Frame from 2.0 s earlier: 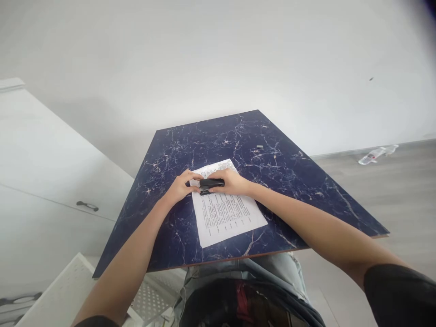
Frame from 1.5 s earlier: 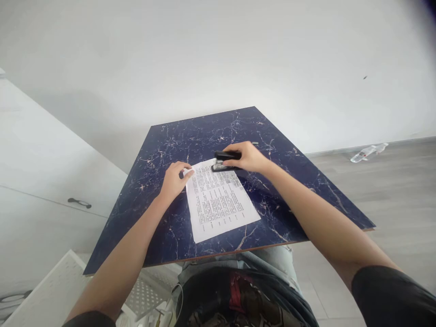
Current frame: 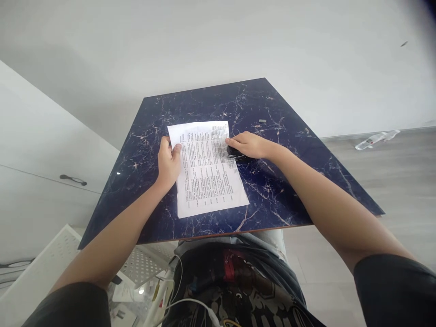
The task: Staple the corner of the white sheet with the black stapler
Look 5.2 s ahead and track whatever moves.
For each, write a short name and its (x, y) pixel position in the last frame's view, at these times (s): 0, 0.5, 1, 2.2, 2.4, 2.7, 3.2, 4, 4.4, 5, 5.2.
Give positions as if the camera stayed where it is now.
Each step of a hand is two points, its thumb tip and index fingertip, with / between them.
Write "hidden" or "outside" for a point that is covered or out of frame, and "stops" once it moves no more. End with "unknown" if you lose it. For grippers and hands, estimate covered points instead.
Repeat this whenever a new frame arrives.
black stapler with orange button: (238, 153) (229, 152) (226, 153) (229, 150) (230, 150) (244, 146) (200, 161) (257, 158) (258, 159) (183, 171) (164, 176)
white printed sheets: (206, 168) (206, 168) (206, 170) (207, 171) (206, 171) (205, 173) (204, 176) (255, 167) (257, 167) (181, 181) (163, 185)
left hand: (181, 144)/(178, 143) (182, 143)/(178, 143) (182, 144)/(178, 144) (182, 145)/(180, 146) (180, 148)/(179, 147) (185, 155)/(179, 148) (176, 151)/(175, 146) (168, 144)/(171, 146) (164, 142)/(169, 146) (117, 146)/(120, 145) (120, 145)/(122, 145)
right hand: (222, 141)/(238, 152) (219, 142)/(230, 152) (220, 144)/(229, 154) (216, 150)/(226, 161) (226, 136)/(235, 153) (241, 154)/(245, 148) (192, 163)/(199, 159) (264, 141)/(253, 143) (241, 135)/(249, 123) (166, 150)/(179, 135) (148, 154)/(160, 139)

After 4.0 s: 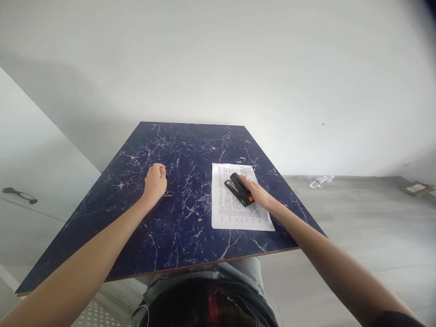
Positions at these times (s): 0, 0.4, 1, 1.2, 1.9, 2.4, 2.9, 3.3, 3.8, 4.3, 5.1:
black stapler with orange button: (240, 189) (240, 190) (170, 195) (150, 198) (206, 196) (203, 193) (199, 181) (203, 181) (202, 181) (195, 173) (198, 186)
white printed sheets: (238, 197) (239, 197) (166, 206) (146, 209) (202, 204) stops
left hand: (162, 168)/(165, 170) (159, 165)/(163, 169) (107, 163)/(112, 162) (110, 162)/(113, 162) (129, 158)/(135, 162) (185, 186)/(189, 180) (185, 186)/(189, 180) (185, 191)/(189, 180) (185, 193)/(189, 180) (171, 159)/(179, 162) (170, 162)/(172, 158)
right hand: (246, 176)/(237, 176) (228, 168)/(234, 159) (158, 173)/(173, 160) (140, 175)/(153, 161) (198, 183)/(188, 174) (197, 196)/(203, 191) (202, 182)/(193, 177) (213, 176)/(208, 176) (212, 175)/(209, 173) (207, 177)/(196, 174) (199, 192)/(202, 185)

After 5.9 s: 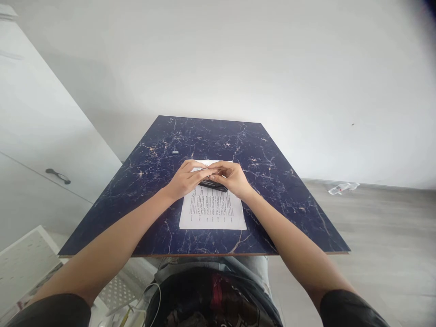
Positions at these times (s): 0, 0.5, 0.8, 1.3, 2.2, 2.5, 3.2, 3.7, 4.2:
black stapler with orange button: (214, 183) (214, 183) (214, 183) (214, 183) (216, 177) (216, 177) (216, 177) (218, 174) (215, 175)
strip of metal staples: (175, 152) (175, 152) (177, 156) (179, 158) (196, 169) hidden hidden hidden hidden
strip of metal staples: (206, 167) (253, 160) (254, 156) stops
left hand: (208, 177)/(215, 173) (174, 157)/(175, 151) (175, 161)/(179, 160) (179, 159)/(181, 160) (198, 171)/(198, 170) (200, 176)/(200, 176) (199, 177)/(201, 177) (193, 177)/(198, 172) (204, 175)/(205, 166)
right hand: (208, 178)/(207, 170) (254, 163)/(254, 165) (253, 160)/(253, 158) (253, 156)/(249, 156) (215, 180)/(215, 179) (215, 180)/(214, 178) (215, 184)/(214, 176) (219, 179)/(217, 173) (214, 181)/(214, 171)

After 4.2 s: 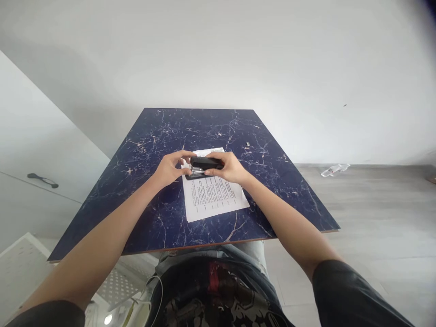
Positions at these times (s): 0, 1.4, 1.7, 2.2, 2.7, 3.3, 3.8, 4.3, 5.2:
black stapler with orange button: (206, 167) (235, 165) (232, 166) (223, 166) (222, 168) (222, 167) (222, 168) (229, 166) (241, 163)
white printed sheets: (212, 185) (198, 175) (199, 174) (197, 173) (197, 173) (197, 172) (197, 172) (198, 172) (202, 180)
left hand: (195, 167)/(196, 159) (175, 155)/(175, 156) (178, 154)/(175, 154) (178, 153)/(176, 153) (178, 153)/(176, 154) (176, 154)/(174, 155) (177, 153)/(175, 155) (177, 154)/(175, 156) (187, 163)/(190, 162)
right hand: (205, 173)/(204, 163) (226, 168)/(224, 166) (225, 154)/(225, 166) (218, 158)/(221, 167) (218, 158)/(221, 166) (219, 158)/(222, 167) (219, 158)/(223, 167) (217, 162)/(221, 166) (240, 170)/(244, 164)

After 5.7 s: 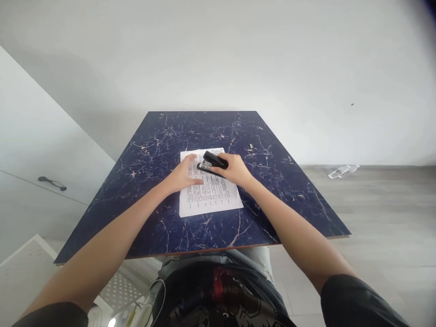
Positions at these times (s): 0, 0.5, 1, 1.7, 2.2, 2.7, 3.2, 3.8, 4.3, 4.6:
black stapler with orange button: (214, 163) (207, 173) (208, 173) (208, 161) (208, 160) (207, 172) stops
strip of metal staples: hidden hidden hidden (188, 155) (192, 158) (196, 161) (224, 162) (245, 163) hidden hidden
strip of metal staples: (251, 145) (251, 145) (251, 145) (251, 145) (251, 145) (251, 145) (251, 145) (251, 145) (244, 147) (240, 149)
left hand: (205, 183)/(199, 155) (202, 185)/(203, 162) (202, 184)/(202, 163) (181, 150)/(190, 149) (188, 160)/(190, 160) (196, 166)/(194, 158) (202, 176)/(204, 168) (183, 157)/(185, 159) (182, 166)/(189, 165) (189, 168)/(193, 165)
right hand: (212, 168)/(215, 165) (219, 174)/(212, 168) (221, 175)/(216, 168) (218, 165)/(207, 161) (217, 165)/(205, 163) (206, 169)/(206, 158) (205, 175)/(195, 174) (257, 162)/(254, 163) (248, 150)/(247, 146) (246, 154)/(244, 152)

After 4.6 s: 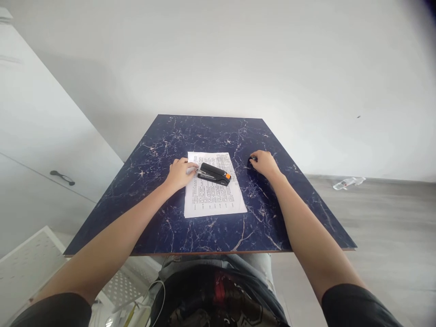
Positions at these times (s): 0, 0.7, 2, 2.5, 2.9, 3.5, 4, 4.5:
strip of metal staples: (245, 155) (236, 157) (263, 170) (263, 170) (263, 170) (258, 161) (256, 156) (254, 158)
left hand: (195, 171)/(199, 168) (199, 174)/(199, 171) (199, 164)/(199, 163) (199, 168)/(201, 167) (199, 170)/(200, 170) (207, 172)/(205, 178) (199, 174)/(201, 173) (203, 180)/(205, 174)
right hand: (252, 160)/(249, 157) (239, 162)/(233, 159) (211, 176)/(207, 166) (211, 175)/(208, 167) (211, 176)/(207, 167) (209, 173)/(202, 172) (257, 160)/(260, 157) (256, 164)/(253, 162)

